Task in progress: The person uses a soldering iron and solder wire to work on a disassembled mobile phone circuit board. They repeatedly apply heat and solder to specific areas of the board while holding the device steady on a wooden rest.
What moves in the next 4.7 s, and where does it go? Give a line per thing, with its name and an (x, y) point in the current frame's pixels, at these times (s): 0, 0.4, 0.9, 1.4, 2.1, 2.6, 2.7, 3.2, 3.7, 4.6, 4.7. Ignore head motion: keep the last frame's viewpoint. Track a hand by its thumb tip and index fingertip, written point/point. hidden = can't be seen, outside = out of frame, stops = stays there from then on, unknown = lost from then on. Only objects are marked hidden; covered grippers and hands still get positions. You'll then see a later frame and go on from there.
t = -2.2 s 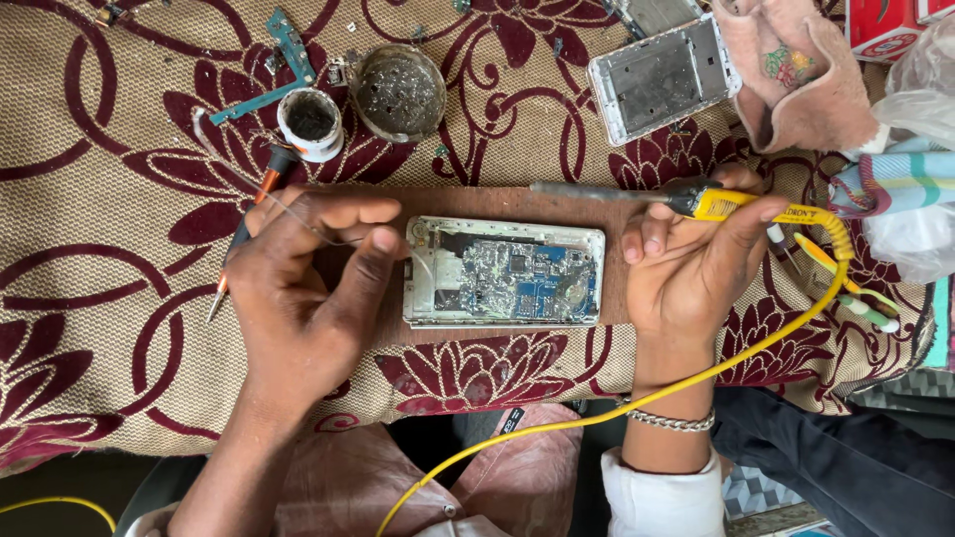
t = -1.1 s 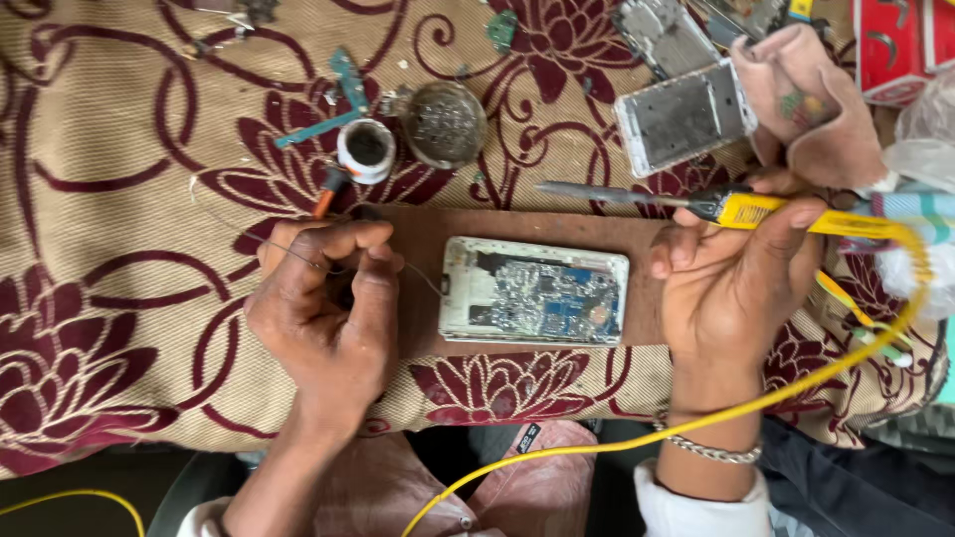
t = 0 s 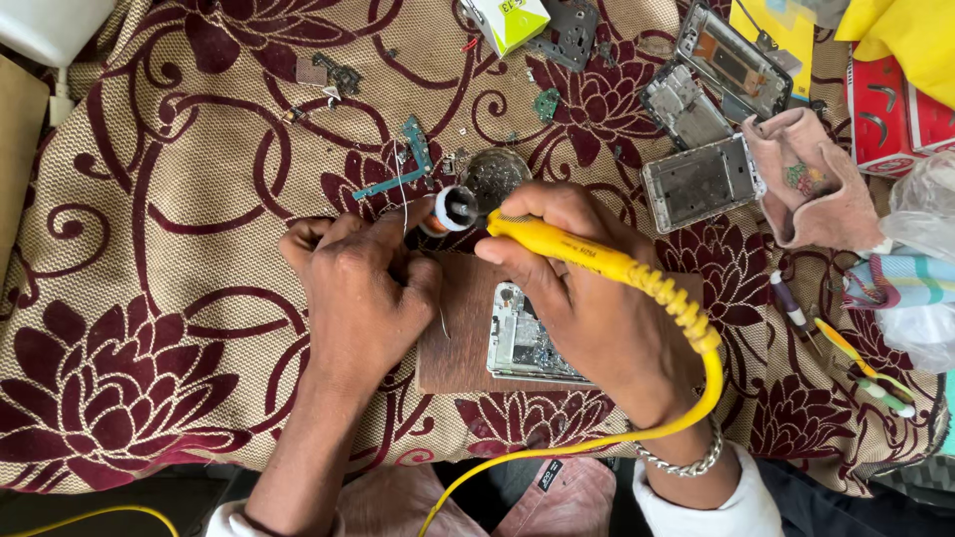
yellow soldering iron: (540, 239) (555, 244) (556, 249) (587, 278) (571, 282) (690, 269) (737, 274) (768, 296) (752, 315) (733, 308) (734, 309)
solder wire: (406, 224) (405, 219) (422, 221) (437, 222) (440, 223) (405, 224) (386, 232) (437, 301) (454, 353) (426, 474) (418, 504)
small white flux jar: (452, 210) (450, 213) (454, 228) (466, 235) (475, 235) (455, 233) stops
left hand: (414, 266)/(427, 206) (419, 264)/(423, 211) (421, 270)/(428, 216) (424, 274)/(429, 242) (429, 274)/(437, 257) (410, 263)/(428, 219) (403, 252)/(413, 210) (519, 301)/(514, 288) (531, 313)/(535, 295) (476, 465)/(463, 431) (487, 465)/(484, 446)
right hand: (488, 249)/(518, 203) (515, 249)/(527, 215) (500, 234)/(526, 216) (544, 268)/(553, 245) (529, 276)/(556, 251) (738, 257)/(703, 253) (786, 263)/(745, 259) (811, 276)/(760, 285) (802, 300)/(752, 303) (788, 295)/(741, 293) (788, 297)/(743, 293)

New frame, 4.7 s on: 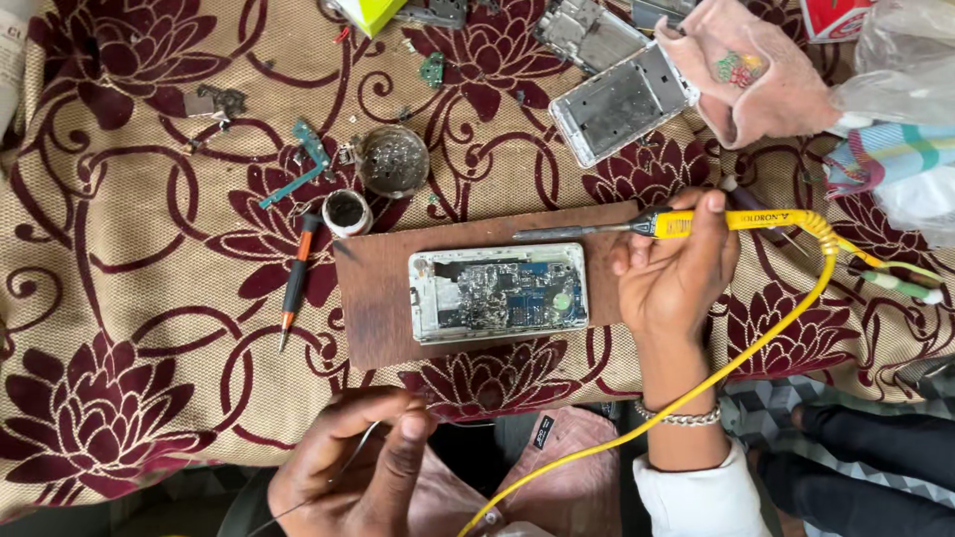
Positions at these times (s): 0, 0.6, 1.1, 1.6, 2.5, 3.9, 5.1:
yellow soldering iron: (675, 225) (740, 248) (716, 278) (719, 281) (652, 317) (691, 232) (652, 236)
solder wire: (346, 462) (440, 435) (539, 394) (564, 375) (458, 381) (325, 291) (373, 307)
left hand: (417, 420)/(408, 403) (505, 313)/(498, 310) (573, 344)/(563, 319) (580, 381)/(570, 348) (555, 396)/(552, 364) (429, 277)/(423, 266) (447, 290)/(453, 276)
right hand: (725, 201)/(684, 206) (762, 293)/(758, 239) (658, 329)/(721, 269) (673, 327)/(719, 278) (626, 368)/(667, 292) (739, 222)/(684, 231) (689, 219)/(647, 232)

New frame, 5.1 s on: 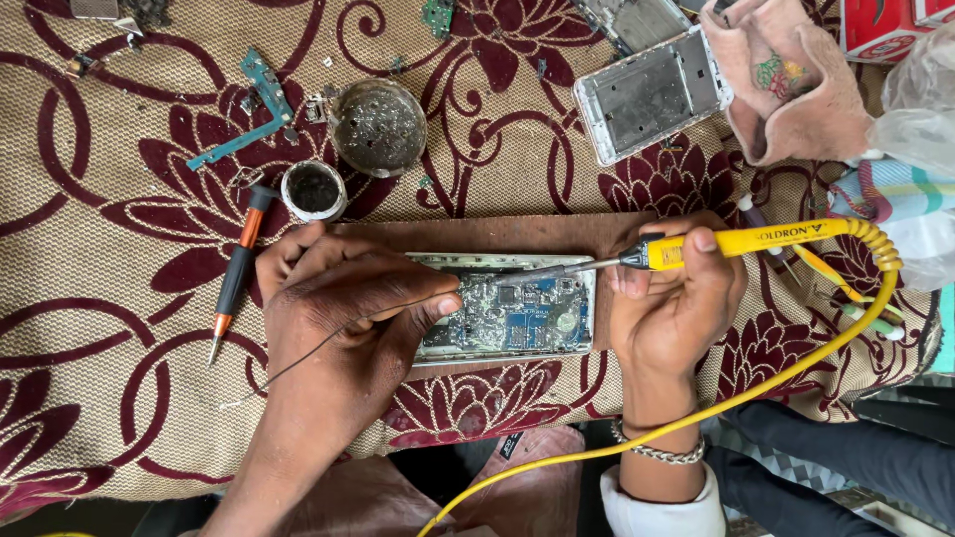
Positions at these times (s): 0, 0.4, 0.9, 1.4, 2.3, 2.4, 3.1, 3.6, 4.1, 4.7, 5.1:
yellow soldering iron: (667, 252) (665, 253) (663, 254) (659, 257) (656, 261) (656, 261) (655, 269) (649, 271) (683, 249) (665, 250) (662, 251)
solder wire: (351, 322) (347, 323) (344, 325) (345, 326) (343, 322) (344, 319) (339, 313) (338, 311) (334, 308) (342, 318) (343, 319)
right hand: (712, 240)/(661, 246) (712, 241)/(658, 247) (709, 242)/(659, 248) (690, 239)/(658, 253) (682, 247)/(654, 260) (684, 247)/(653, 260) (682, 255)/(667, 265) (675, 247)/(642, 276) (713, 224)/(687, 248) (699, 224)/(677, 249) (695, 224)/(675, 253)

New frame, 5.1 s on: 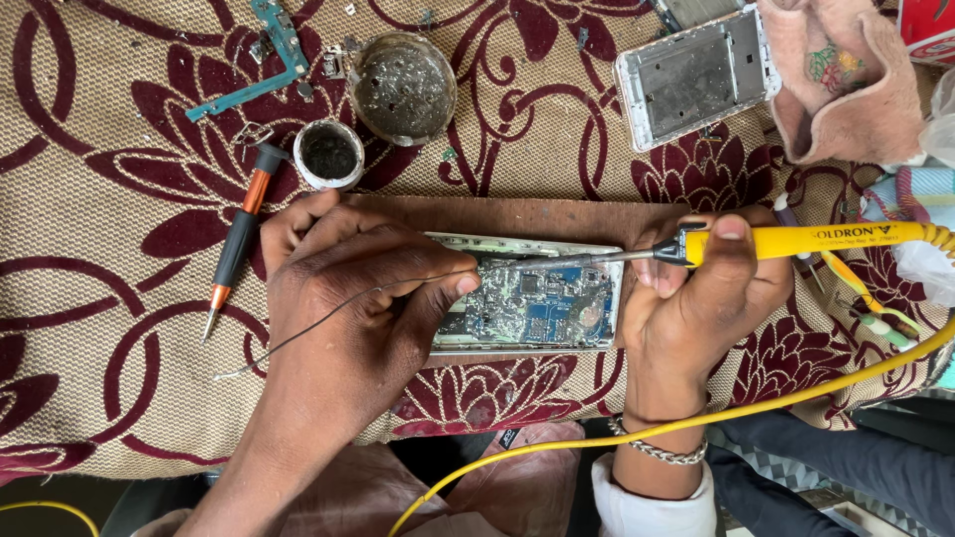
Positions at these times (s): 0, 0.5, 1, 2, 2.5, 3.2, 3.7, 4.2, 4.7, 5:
yellow soldering iron: (697, 248) (695, 254) (696, 256) (696, 266) (688, 279) (697, 271) (698, 274) (703, 254) stops
right hand: (740, 222)/(709, 251) (726, 221)/(716, 256) (731, 225)/(719, 264) (732, 238)/(716, 259) (729, 254)/(715, 278) (738, 250)/(716, 278) (732, 243)/(720, 272) (742, 227)/(713, 262) stops

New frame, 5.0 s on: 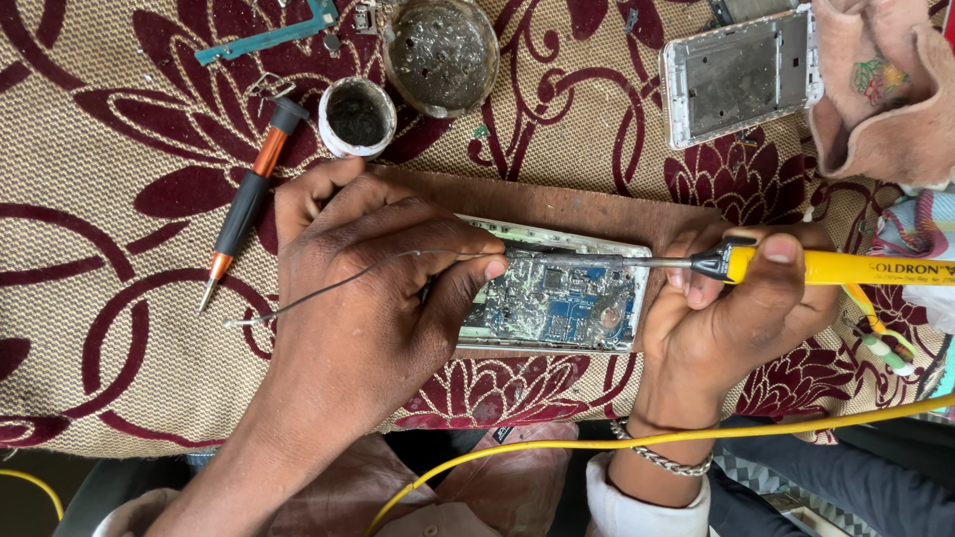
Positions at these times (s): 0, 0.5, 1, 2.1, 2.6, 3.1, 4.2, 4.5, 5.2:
solder wire: (367, 270) (368, 272) (366, 268) (320, 232) (314, 224) (308, 226) (314, 218) (312, 218) (305, 221)
left hand: (491, 270)/(493, 259) (492, 272)/(494, 261) (494, 271)/(495, 260) (491, 258)/(483, 245) (487, 256)/(481, 246) (480, 259)/(475, 250) (483, 262)/(467, 242) (479, 261)/(468, 242) (473, 262)/(466, 244)
right hand: (789, 239)/(754, 273) (787, 240)/(751, 279) (802, 241)/(743, 266) (797, 242)/(739, 263) (797, 247)/(745, 263) (799, 241)/(744, 253) (800, 240)/(752, 249) (797, 236)/(757, 244) (795, 235)/(757, 239)

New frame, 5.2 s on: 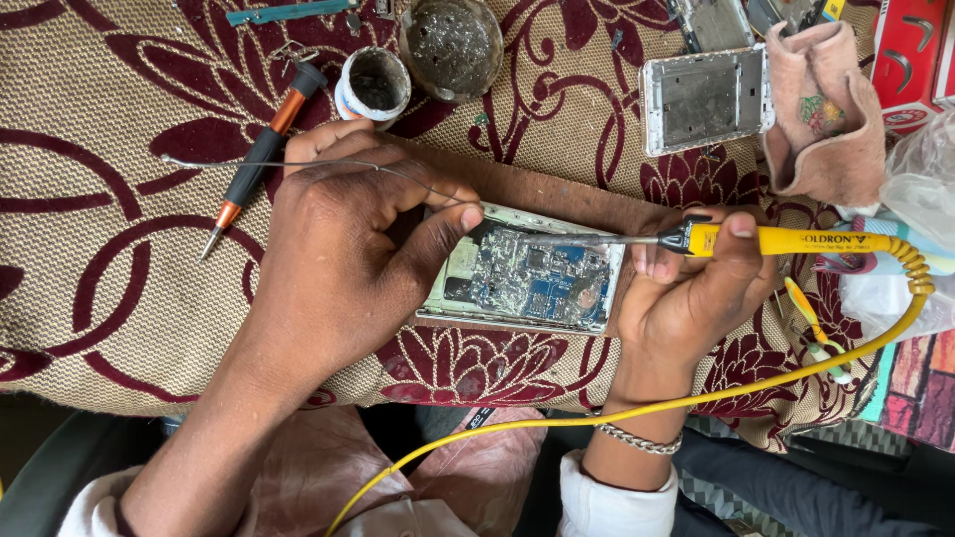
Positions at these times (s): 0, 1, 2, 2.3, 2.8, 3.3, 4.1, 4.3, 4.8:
yellow soldering iron: (703, 239) (705, 241) (706, 238) (703, 240) (700, 249) (701, 246) (705, 249) (703, 245) (695, 259)
solder wire: (324, 163) (318, 165) (308, 157) (305, 154) (301, 149) (306, 197) (300, 176) stops
right hand: (750, 224)/(717, 230) (756, 227)/(710, 235) (755, 229)/(724, 232) (754, 226)/(714, 237) (747, 233)/(708, 250) (749, 232)/(710, 241) (753, 235)/(706, 245) (751, 233)/(708, 240) (741, 242)/(700, 258)

